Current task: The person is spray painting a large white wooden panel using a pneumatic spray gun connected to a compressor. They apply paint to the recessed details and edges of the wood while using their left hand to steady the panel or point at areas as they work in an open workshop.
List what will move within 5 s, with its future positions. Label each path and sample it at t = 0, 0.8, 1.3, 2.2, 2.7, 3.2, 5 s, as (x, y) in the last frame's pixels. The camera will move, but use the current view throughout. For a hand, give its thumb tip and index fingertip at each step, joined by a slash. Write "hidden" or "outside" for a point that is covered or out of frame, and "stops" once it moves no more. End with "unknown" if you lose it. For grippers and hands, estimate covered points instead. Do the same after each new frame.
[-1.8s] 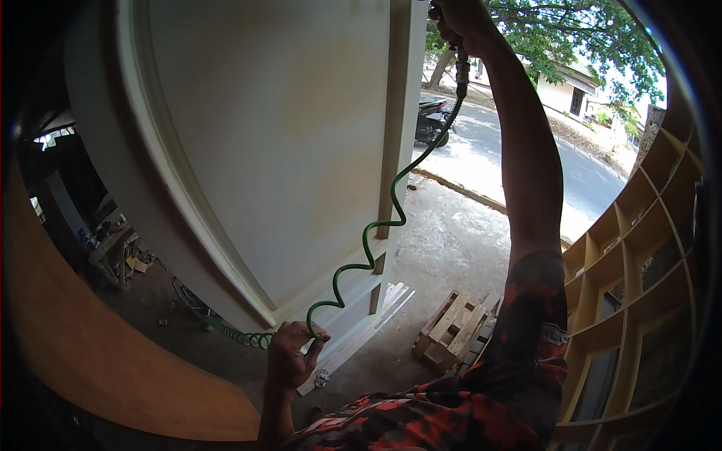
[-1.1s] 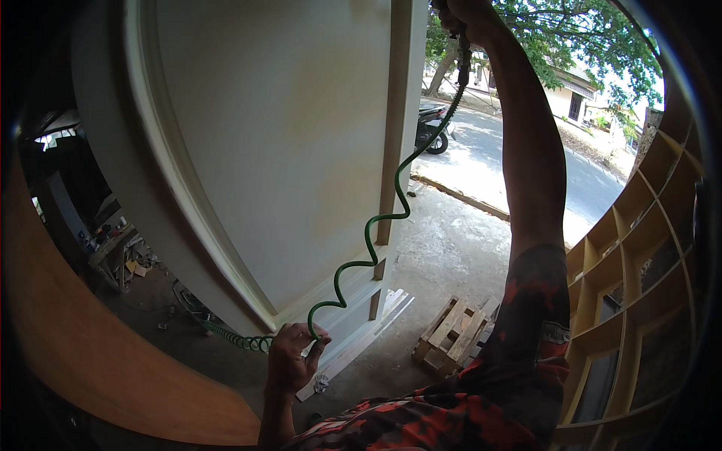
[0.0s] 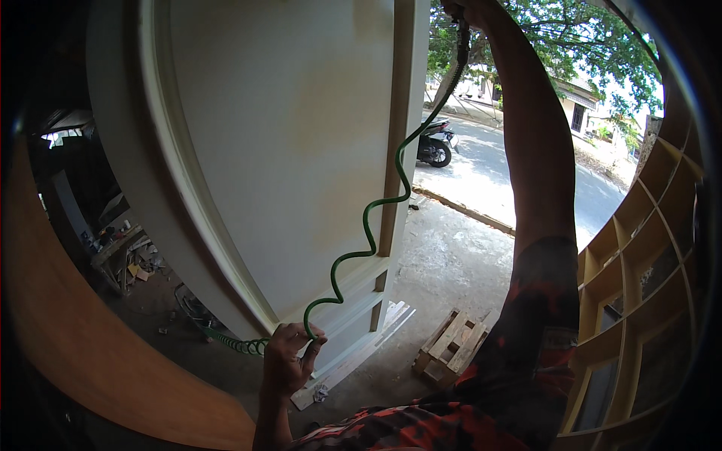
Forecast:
metal spray gun with paint cup: (459, 18) outside outside outside outside outside outside
green coiled air hose: (335, 289) (339, 281) (328, 280) (334, 271) (333, 270) (341, 263) (282, 275)
left hand: (323, 341)/(321, 336) (318, 339)/(314, 335) (319, 338)/(316, 334) (323, 335)/(320, 331) (324, 332)/(321, 327) (327, 330)/(324, 325) (295, 347)/(293, 344)

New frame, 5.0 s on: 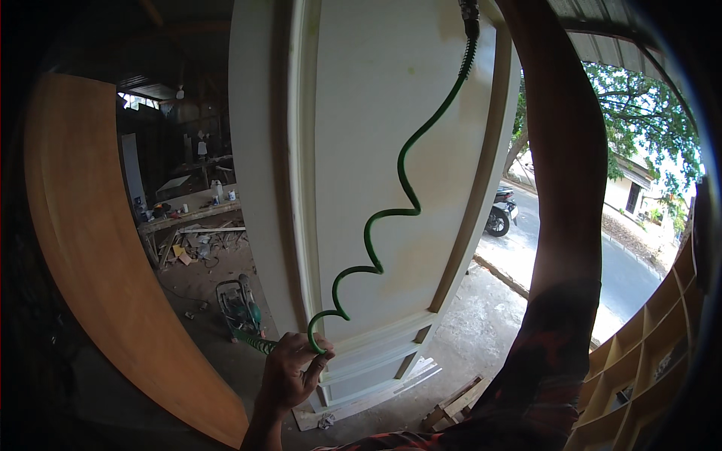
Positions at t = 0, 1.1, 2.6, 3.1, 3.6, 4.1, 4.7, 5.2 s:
metal spray gun with paint cup: (469, 14) outside (448, 11) (458, 9) (502, 17) (500, 19) (401, 3) (361, 9)
green coiled air hose: (337, 295) (274, 301) (343, 259) (340, 260) (373, 264) (375, 267) (312, 277) (283, 286)
left hand: (329, 354)/(328, 351) (268, 364)/(268, 360) (338, 329)/(337, 324) (328, 329)/(328, 326) (342, 330)/(342, 324) (349, 331)/(348, 325) (316, 341)/(314, 336) (291, 349)/(290, 343)
right hand: outside outside outside outside outside/(494, 1) (492, 4)/(494, 9) outside outside

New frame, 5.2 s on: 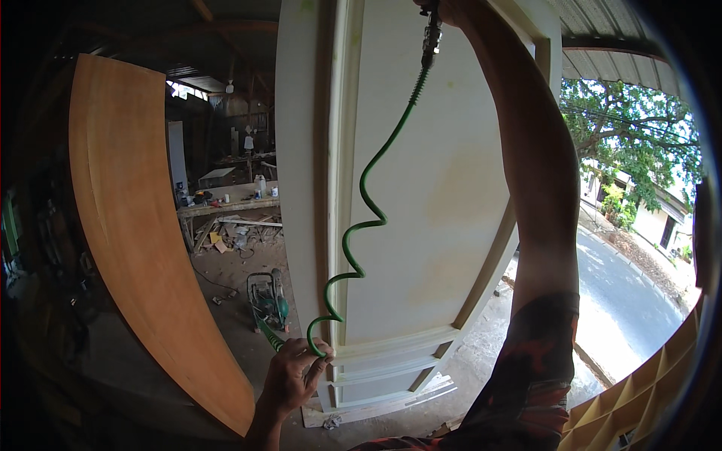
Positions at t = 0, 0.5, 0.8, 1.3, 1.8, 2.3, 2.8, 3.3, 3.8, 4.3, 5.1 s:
metal spray gun with paint cup: (432, 25) (432, 35) (439, 38) (453, 66) (437, 151) (345, 342) (337, 378) (335, 390) (335, 384) (357, 363) (408, 195)
green coiled air hose: (329, 295) (329, 304) (333, 302) (345, 311) (331, 362) (319, 399) (271, 349) (273, 352) (277, 352) (293, 388) (306, 379)
left hand: (329, 358)/(329, 353) (325, 362)/(325, 356) (328, 363)/(328, 357) (332, 364)/(333, 359) (314, 380)/(317, 368) (284, 351)/(308, 331) (293, 371)/(295, 375) (288, 370)/(299, 378) (296, 365)/(308, 374) (332, 395)/(344, 393) (334, 401)/(322, 396)
right hand: outside outside outside outside (406, 184)/(396, 187) (320, 384)/(319, 378) (314, 413)/(311, 402) (315, 421)/(310, 406) (317, 411)/(316, 401) (328, 395)/(331, 380) (378, 238)/(379, 201)

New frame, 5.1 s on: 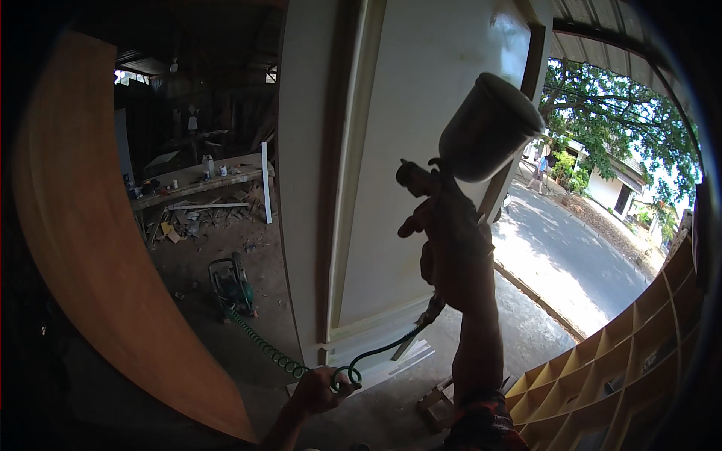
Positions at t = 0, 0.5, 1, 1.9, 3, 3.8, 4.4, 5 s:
metal spray gun with paint cup: (460, 169) (456, 66) (450, 36) (450, 54) (408, 250) (359, 345) (362, 353) (361, 358)
green coiled air hose: (322, 373) (313, 348) (295, 306) (298, 328) (294, 386) (258, 397) (262, 399) (263, 400)
left hand: (356, 390)/(342, 387) (333, 377)/(325, 368) (311, 338)/(310, 333) (311, 357)/(313, 354) (302, 404)/(304, 399) (284, 428)/(285, 426) (287, 432)/(288, 430) (290, 436)/(289, 436)
right hand: (428, 214)/(425, 174) (421, 59)/(418, 85) outside outside (366, 273)/(368, 276) (338, 362)/(343, 366) (342, 366)/(343, 370) (341, 373)/(344, 376)

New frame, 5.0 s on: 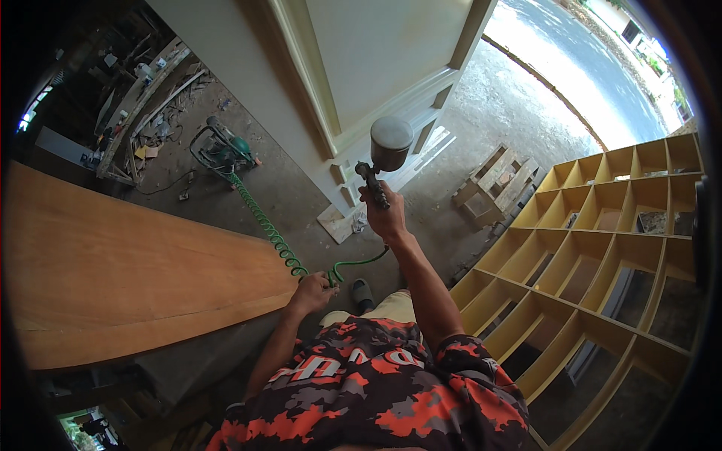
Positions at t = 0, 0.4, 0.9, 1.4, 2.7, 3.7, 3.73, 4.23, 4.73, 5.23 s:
metal spray gun with paint cup: (380, 165) (376, 203) (373, 243) (370, 236) (373, 146) (380, 148) (381, 147) (411, 160) (400, 174) (400, 174)
green coiled air hose: (292, 262) (312, 218) (290, 237) (283, 245) (305, 208) (310, 215) (311, 214) (315, 209) (333, 196) (364, 184)
left hand: (336, 291)/(334, 289) (323, 243)/(327, 237) (338, 241)/(338, 258) (343, 233)/(342, 257) (297, 289)/(306, 299) (295, 294)/(303, 304) (295, 294)/(303, 304) (293, 295)/(301, 305) (293, 287)/(299, 298) (348, 210)/(351, 217)
right hand: (363, 192)/(367, 194) (359, 233)/(359, 231) (356, 278)/(356, 274) (360, 276)/(360, 270) (365, 171)/(361, 167) (369, 171)/(365, 170) (368, 170)/(363, 170) (388, 186)/(387, 189) (384, 201)/(383, 201) (402, 209)/(400, 205)

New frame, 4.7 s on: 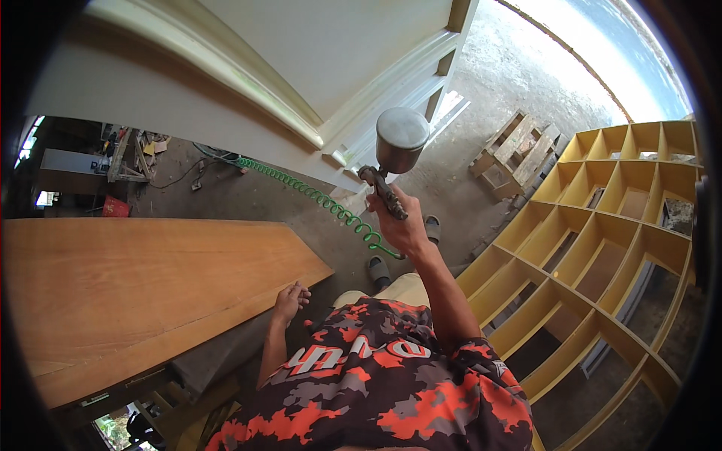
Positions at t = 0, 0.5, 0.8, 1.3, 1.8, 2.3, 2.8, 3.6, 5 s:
metal spray gun with paint cup: (391, 165) (388, 167) (403, 166) (415, 150) (411, 156) (397, 144) (371, 110) (341, 12) (359, 102)
green coiled air hose: (318, 197) (347, 183) (346, 166) (348, 167) (336, 176) (338, 182) (371, 178) (361, 144) (369, 165)
left hand: (298, 281)/(305, 291) (333, 213)/(339, 218) (365, 185)/(375, 181) (363, 198)/(373, 174) (356, 174)/(376, 174) (350, 164)/(369, 168) (336, 234)/(352, 221) (337, 272)/(346, 260) (343, 287)/(350, 277)
right hand: (374, 198)/(375, 196) (392, 209)/(390, 203) (414, 210)/(418, 201) (425, 199)/(422, 194) (417, 186)/(413, 186) (405, 181)/(405, 178) (378, 147)/(383, 145) (334, 84)/(344, 83) (371, 142)/(385, 140)

